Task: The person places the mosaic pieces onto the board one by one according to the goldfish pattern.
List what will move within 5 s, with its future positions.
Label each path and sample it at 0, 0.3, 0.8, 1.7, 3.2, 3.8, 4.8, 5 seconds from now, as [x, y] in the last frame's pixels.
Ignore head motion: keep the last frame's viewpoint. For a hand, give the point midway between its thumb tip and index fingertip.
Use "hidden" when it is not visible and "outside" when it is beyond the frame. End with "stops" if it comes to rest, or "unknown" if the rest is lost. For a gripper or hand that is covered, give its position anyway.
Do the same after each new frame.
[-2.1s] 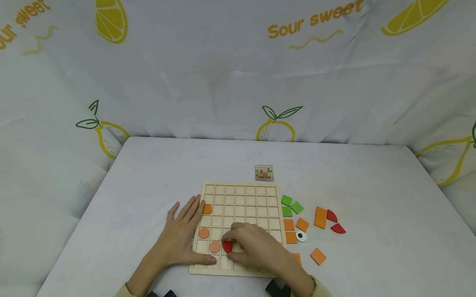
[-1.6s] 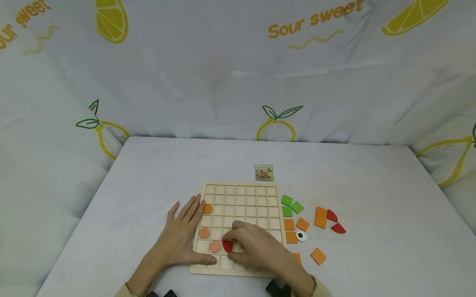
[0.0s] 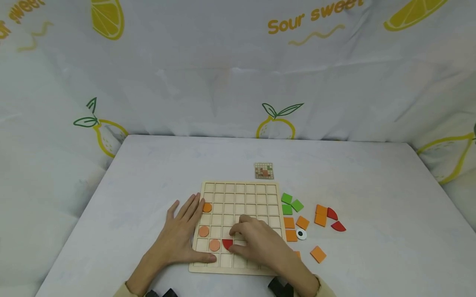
white round eye tile: [301, 233] [301, 233] [301, 233] [301, 233] [287, 230] [275, 234] [248, 234] [239, 233]
right hand: [235, 245] [248, 239] [277, 234] [304, 241] [289, 237] [277, 240] [251, 238] [241, 237]

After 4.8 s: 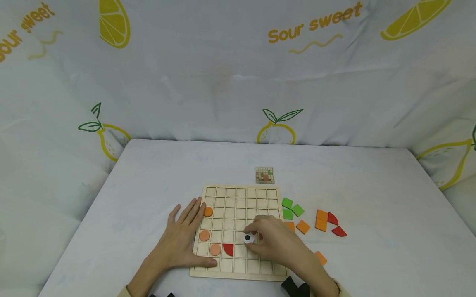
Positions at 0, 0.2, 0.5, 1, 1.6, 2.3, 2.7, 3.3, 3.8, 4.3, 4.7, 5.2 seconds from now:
white round eye tile: [248, 238] [240, 237] [230, 235] stops
right hand: [251, 242] [242, 241] [232, 239] [228, 241] [231, 240] [233, 239] [237, 236] [269, 226] [294, 228] [305, 227] stops

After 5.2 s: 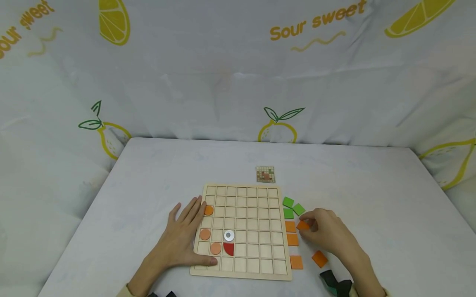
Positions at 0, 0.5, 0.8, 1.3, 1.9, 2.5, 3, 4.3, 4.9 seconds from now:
orange square tile: [303, 226] [301, 222] [292, 218] [269, 217] [240, 218] [230, 222] stops
right hand: [306, 230] [303, 226] [295, 221] [272, 219] [243, 220] [233, 224] [232, 224] [248, 220] [288, 218]

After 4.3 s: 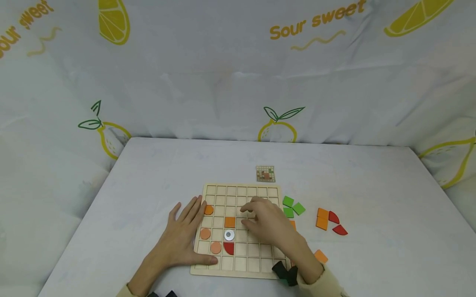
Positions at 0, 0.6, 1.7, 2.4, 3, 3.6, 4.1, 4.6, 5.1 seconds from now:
red quarter-circle tile: [340, 230] [340, 230] [340, 230] [347, 234] [340, 236] [336, 236] [331, 230] [312, 221] [288, 214]
right hand: [248, 219] [288, 218] [337, 235] [350, 238] [344, 240] [339, 243] [334, 238] [316, 228] [291, 220]

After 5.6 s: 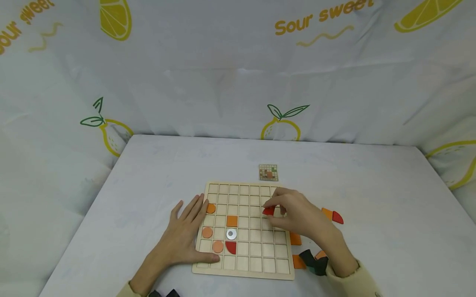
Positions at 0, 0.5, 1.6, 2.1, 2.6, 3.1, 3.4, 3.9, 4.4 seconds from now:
red quarter-circle tile: [269, 211] [246, 209] [233, 210] stops
right hand: [272, 216] [250, 214] [235, 214] [239, 212] [242, 211] [259, 211] [276, 216] [294, 227] [299, 230]

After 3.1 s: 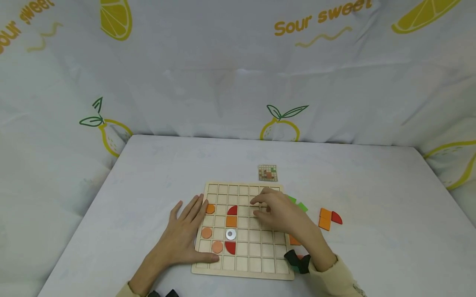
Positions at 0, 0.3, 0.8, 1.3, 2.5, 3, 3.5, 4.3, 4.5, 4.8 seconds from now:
orange square tile: [294, 224] [294, 224] [294, 224] [293, 224] [294, 224] [290, 222] [268, 218] [244, 222] stops
right hand: [258, 211] [275, 216] [293, 227] [298, 230] [298, 231] [293, 227] [271, 222] [248, 225] stops

